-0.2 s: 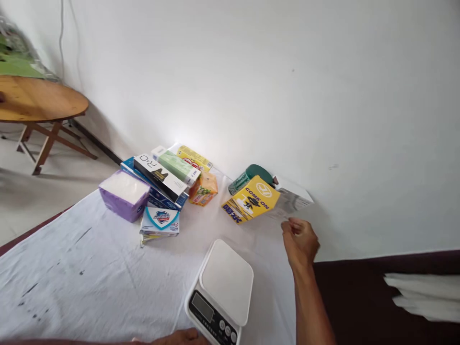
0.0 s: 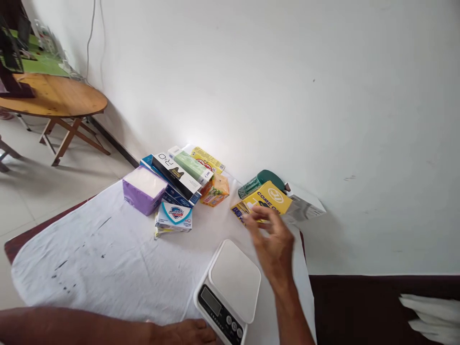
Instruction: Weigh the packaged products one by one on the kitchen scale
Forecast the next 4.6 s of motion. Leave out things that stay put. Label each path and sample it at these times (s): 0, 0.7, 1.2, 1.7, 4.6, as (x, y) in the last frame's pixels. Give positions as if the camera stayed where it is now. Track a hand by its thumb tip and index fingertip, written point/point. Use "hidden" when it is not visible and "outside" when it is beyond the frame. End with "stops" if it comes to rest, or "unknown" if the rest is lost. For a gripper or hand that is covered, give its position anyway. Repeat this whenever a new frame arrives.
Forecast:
purple tissue pack: (144, 190) (124, 195) (246, 287) (247, 288) (283, 229)
white and blue soap box: (175, 216) (175, 216) (175, 216) (175, 216) (175, 239)
right hand: (246, 216)/(250, 212) (119, 204)/(134, 179) (243, 296)/(270, 278) (240, 313)/(291, 293) (169, 253)/(182, 232)

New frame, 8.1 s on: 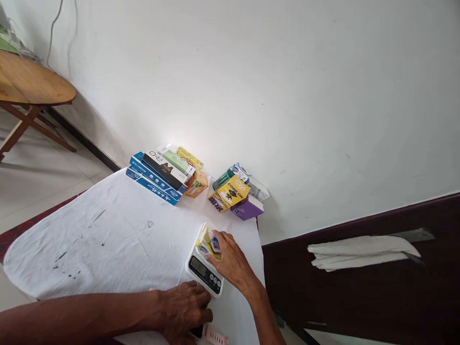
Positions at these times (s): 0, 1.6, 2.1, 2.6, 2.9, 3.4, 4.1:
yellow and white soap box: (210, 245) (245, 180) stops
black and white R&O box: (165, 170) (165, 170) (165, 170) (165, 167) (203, 205) (213, 246) (241, 251)
right hand: (210, 252)/(207, 232) (243, 182)/(254, 177) (172, 181)/(178, 174) (174, 180)/(178, 175) (208, 221)/(213, 213) (218, 261)/(227, 247) (240, 262)/(246, 256)

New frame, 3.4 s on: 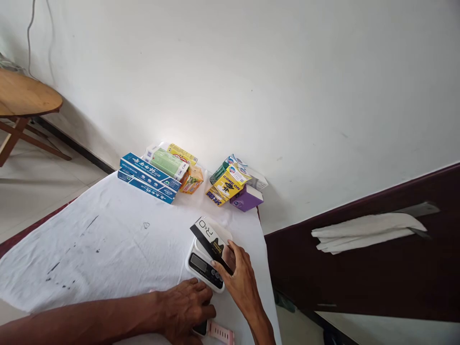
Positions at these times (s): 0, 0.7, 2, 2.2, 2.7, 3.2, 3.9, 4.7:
black and white R&O box: (211, 242) (239, 244) (255, 278) (255, 281) (250, 262) stops
orange snack pack: (192, 179) (192, 179) (192, 179) (192, 179) (191, 176) (198, 180) (225, 235) (255, 209)
left hand: outside/(204, 322) outside/(207, 324) outside/(207, 323) outside/(205, 322) (213, 315)/(205, 307) (211, 312)/(206, 304) outside/(207, 320) (213, 334)/(207, 318)
right hand: (217, 257)/(226, 241) (240, 256)/(247, 249) (253, 289)/(261, 287) (253, 271)/(270, 267) (186, 182)/(198, 168) (198, 184)/(209, 179) (223, 244)/(235, 228) (253, 213)/(264, 210)

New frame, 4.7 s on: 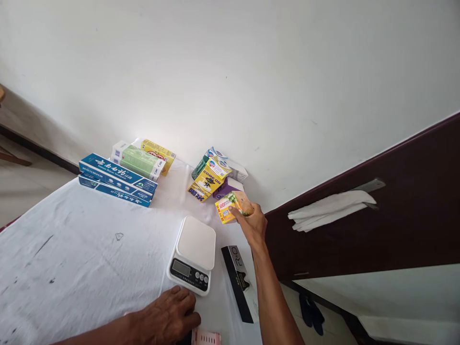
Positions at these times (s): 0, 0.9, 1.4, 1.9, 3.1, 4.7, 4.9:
yellow snack box with red logo: (159, 155) (159, 155) (155, 152) (184, 167) (237, 228) (221, 209) (221, 209)
large blue toothpaste box: (117, 175) (117, 175) (117, 175) (117, 175) (117, 175) (108, 175) (104, 175)
left hand: outside/(191, 330) (196, 322)/(193, 313) unknown
right hand: (233, 208)/(245, 204) (189, 180)/(192, 171) (162, 160)/(162, 152) (185, 172)/(196, 164) (243, 241)/(250, 237) (127, 193)/(136, 177) (119, 189)/(127, 176)

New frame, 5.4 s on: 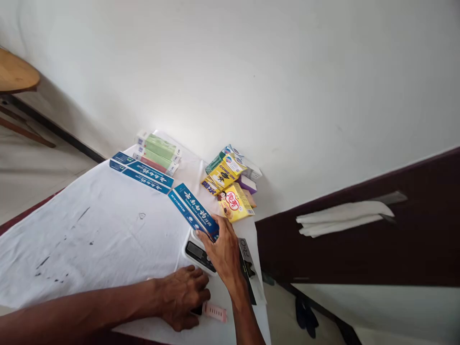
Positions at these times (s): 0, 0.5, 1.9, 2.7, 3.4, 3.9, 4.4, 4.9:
large blue toothpaste box: (194, 212) (200, 226) (270, 281) (262, 273) stops
slim blue toothpaste box: (141, 172) (141, 172) (141, 172) (141, 172) (141, 172) (132, 168) (154, 169) (185, 225)
left hand: (196, 328)/(198, 305) (195, 329)/(201, 307) (197, 328)/(203, 305) (197, 333)/(199, 311) (195, 341)/(197, 317) unknown
right hand: (199, 227)/(207, 215) (200, 241)/(214, 223) (237, 248)/(237, 244) (202, 233)/(202, 231) (200, 218)/(206, 212) (142, 181)/(147, 169) (158, 185)/(169, 176) (188, 239)/(197, 226)

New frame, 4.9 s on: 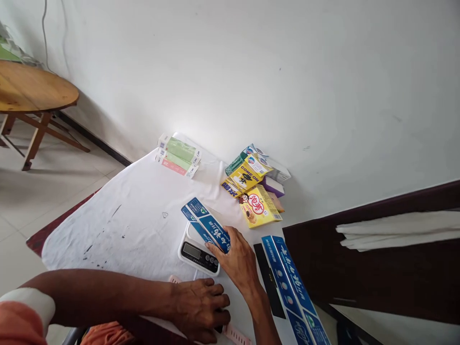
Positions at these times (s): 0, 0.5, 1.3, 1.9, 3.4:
slim blue toothpaste box: (207, 226) (213, 233) (307, 271) (306, 270) (302, 265)
light green and white box: (180, 150) (180, 150) (180, 150) (180, 150) (187, 158)
left hand: (217, 344)/(221, 318) (218, 343)/(220, 321) (215, 331)/(226, 323) (217, 338)/(224, 322) (226, 319)/(219, 306)
right hand: (210, 240)/(219, 229) (222, 237)/(233, 222) (311, 285)/(329, 282) (301, 267)/(321, 259) (194, 169)/(202, 163)

